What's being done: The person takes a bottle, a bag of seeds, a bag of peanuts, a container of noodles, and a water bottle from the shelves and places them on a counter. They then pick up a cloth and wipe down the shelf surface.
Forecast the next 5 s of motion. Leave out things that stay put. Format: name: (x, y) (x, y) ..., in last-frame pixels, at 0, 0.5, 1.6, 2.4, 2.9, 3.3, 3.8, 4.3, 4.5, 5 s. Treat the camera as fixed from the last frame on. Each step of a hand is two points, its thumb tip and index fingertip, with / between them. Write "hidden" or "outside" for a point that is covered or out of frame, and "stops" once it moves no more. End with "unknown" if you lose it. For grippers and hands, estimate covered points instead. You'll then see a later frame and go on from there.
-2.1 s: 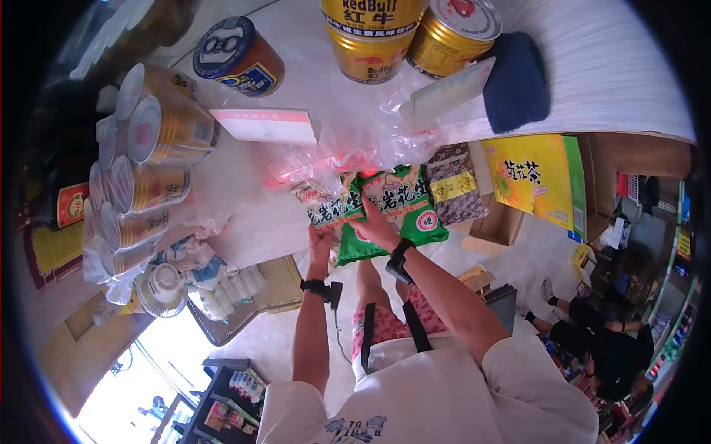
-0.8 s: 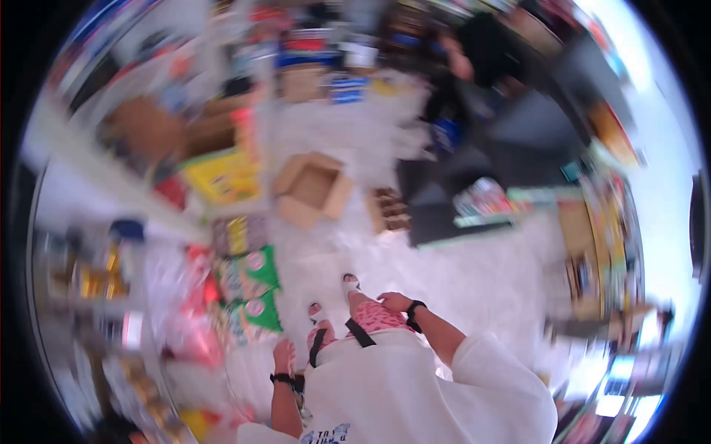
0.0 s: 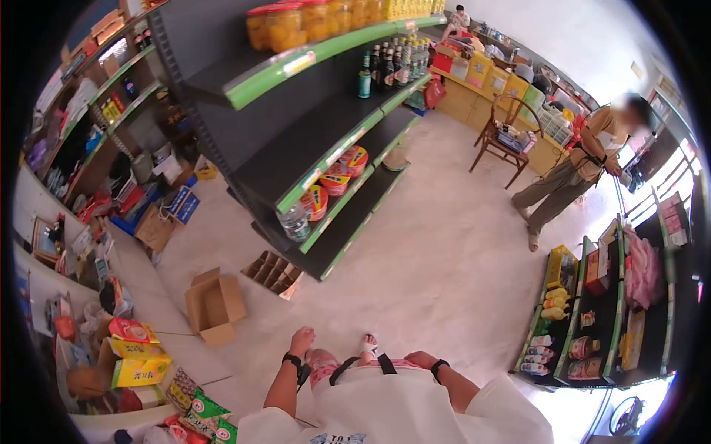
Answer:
red instant noodle cup: (352, 161) (352, 161) (352, 161) (352, 161) (353, 162) (354, 163) (353, 161) (366, 157) (377, 168) (396, 184)
left hand: (315, 333)/(316, 331) (343, 283)/(343, 284) (383, 211)/(377, 214) (367, 174)/(363, 180) (359, 165)/(355, 175) (361, 167)/(355, 175) (359, 166)/(353, 174) (371, 165)/(365, 172) (383, 175)/(377, 182) (405, 194)/(400, 202)
right hand: (406, 360)/(401, 360) (421, 304)/(416, 306) (429, 168)/(421, 169) (378, 149)/(374, 149) (355, 146)/(347, 145) (344, 151)/(339, 155) (345, 152)/(339, 153) (362, 149)/(355, 150) (369, 158)/(362, 160) (385, 170)/(382, 174)

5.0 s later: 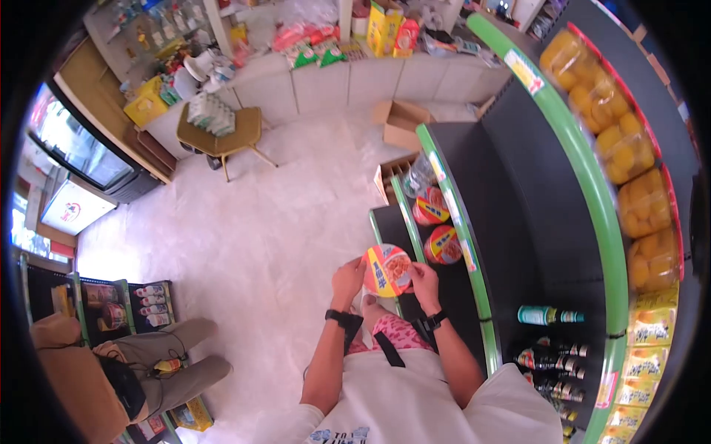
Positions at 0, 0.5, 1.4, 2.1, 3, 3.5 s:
red instant noodle cup: (387, 270) (360, 222) (330, 153) (297, 89) (281, 57) (272, 57)
left hand: (364, 261)/(363, 258) (339, 217)/(336, 215) (309, 150)/(306, 145) (279, 88)/(279, 83) (268, 60)/(268, 58) (261, 58)/(262, 57)
right hand: (410, 266)/(409, 264) (380, 215)/(380, 214) (347, 144)/(350, 144) (310, 77)/(314, 79) (292, 43)/(294, 45) (281, 47)/(283, 48)

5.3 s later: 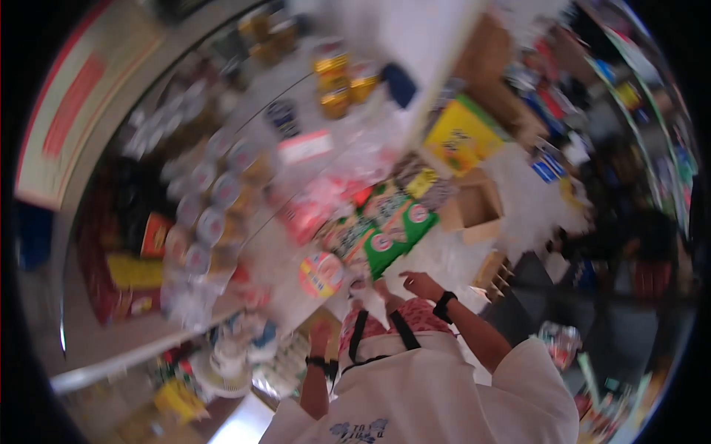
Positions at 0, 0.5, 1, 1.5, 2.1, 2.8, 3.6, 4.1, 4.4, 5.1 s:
red instant noodle cup: hidden (564, 357) (564, 357) (564, 357) (564, 357) (565, 356) (565, 356) (566, 364) (561, 373) (538, 390)
left hand: (328, 325)/(329, 323) (350, 321)/(350, 320) (461, 345)/(457, 342) (505, 370)/(503, 365) (560, 369)/(557, 366) (572, 349)/(572, 341) (572, 349)/(571, 345) (574, 357)/(573, 352) (569, 365)/(568, 362) (539, 385)/(538, 381)
right hand: (405, 285)/(400, 277) (442, 366)/(439, 364) (453, 410)/(448, 405) (480, 416)/(476, 412) (545, 397)/(543, 396) (566, 372)/(564, 371) (564, 371)/(563, 371) (565, 379)/(564, 378) (562, 387)/(559, 387) (548, 398)/(544, 398)

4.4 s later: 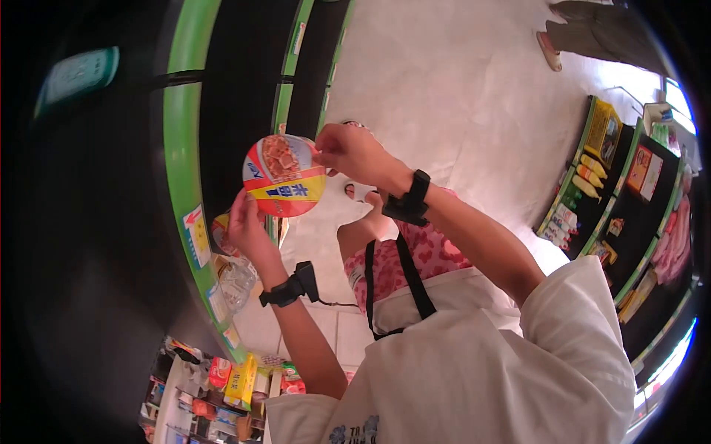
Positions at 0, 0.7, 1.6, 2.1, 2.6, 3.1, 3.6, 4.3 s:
red instant noodle cup: (284, 175) (352, 285) (349, 329) (337, 337) (334, 346) (330, 365) (324, 373) (320, 370)
left hand: (249, 197)/(246, 189) (340, 314)/(333, 304) (358, 343)/(353, 337) (353, 348)/(349, 346) (345, 356)/(342, 354) (343, 370)/(340, 368) (335, 378)/(334, 378) (329, 373)/(330, 372)
right hand: (318, 158)/(323, 152) (361, 290)/(367, 277) (337, 341)/(335, 334) (322, 348)/(321, 344) (321, 353)/(321, 349) (319, 373)/(319, 371) (314, 377)/(314, 375) (311, 376)/(311, 373)

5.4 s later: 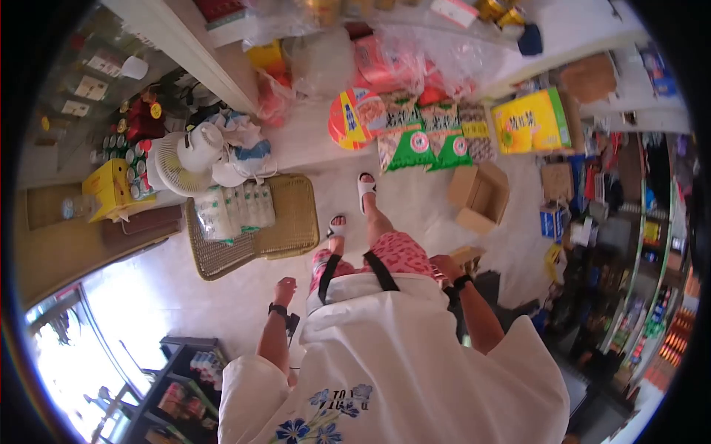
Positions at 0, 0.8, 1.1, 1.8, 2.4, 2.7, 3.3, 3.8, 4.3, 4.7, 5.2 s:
red instant noodle cup: (482, 366) (482, 366) (482, 366) (482, 366) (482, 366) (482, 366) (480, 364) (476, 365) (457, 379) (436, 394) (431, 393)
left hand: (295, 280)/(296, 280) (350, 235)/(347, 234) (403, 321)/(401, 318) (450, 383)/(454, 381) (462, 383)/(463, 380) (466, 377)/(466, 371) (473, 371)/(473, 365) (469, 369)/(471, 363) (446, 381)/(446, 375) (425, 396)/(420, 393) (418, 398)/(411, 396)
right hand: (429, 258)/(426, 260) (369, 366)/(368, 363) (360, 385)/(361, 383) (435, 436)/(434, 431) (460, 407)/(460, 402) (475, 382)/(476, 377) (488, 371)/(488, 366) (482, 372)/(486, 366) (465, 387)/(468, 382) (448, 399)/(452, 393) (444, 396)/(448, 389)

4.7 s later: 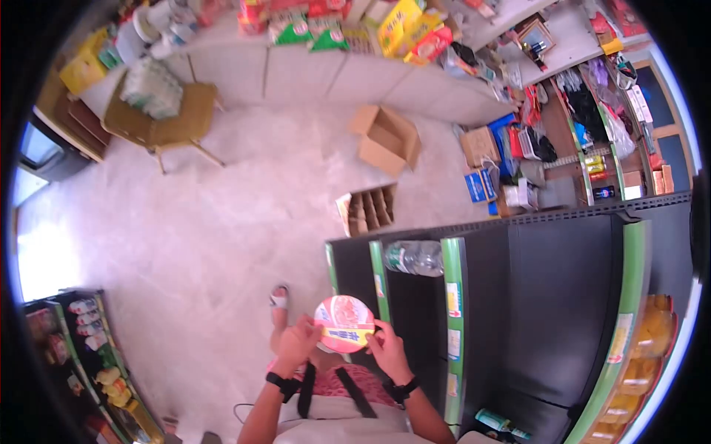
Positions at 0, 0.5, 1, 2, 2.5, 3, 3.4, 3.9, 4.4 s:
red instant noodle cup: (343, 324) (317, 281) (295, 170) (249, 19) outside outside stops
left hand: (320, 327)/(312, 326) (289, 290)/(277, 291) (264, 188)/(258, 186) (227, 17)/(219, 26) outside outside outside outside (255, 55)/(253, 58)
right hand: (368, 336)/(374, 323) (347, 292)/(353, 276) (331, 167)/(331, 158) (279, 9)/(277, 13) outside outside outside unknown

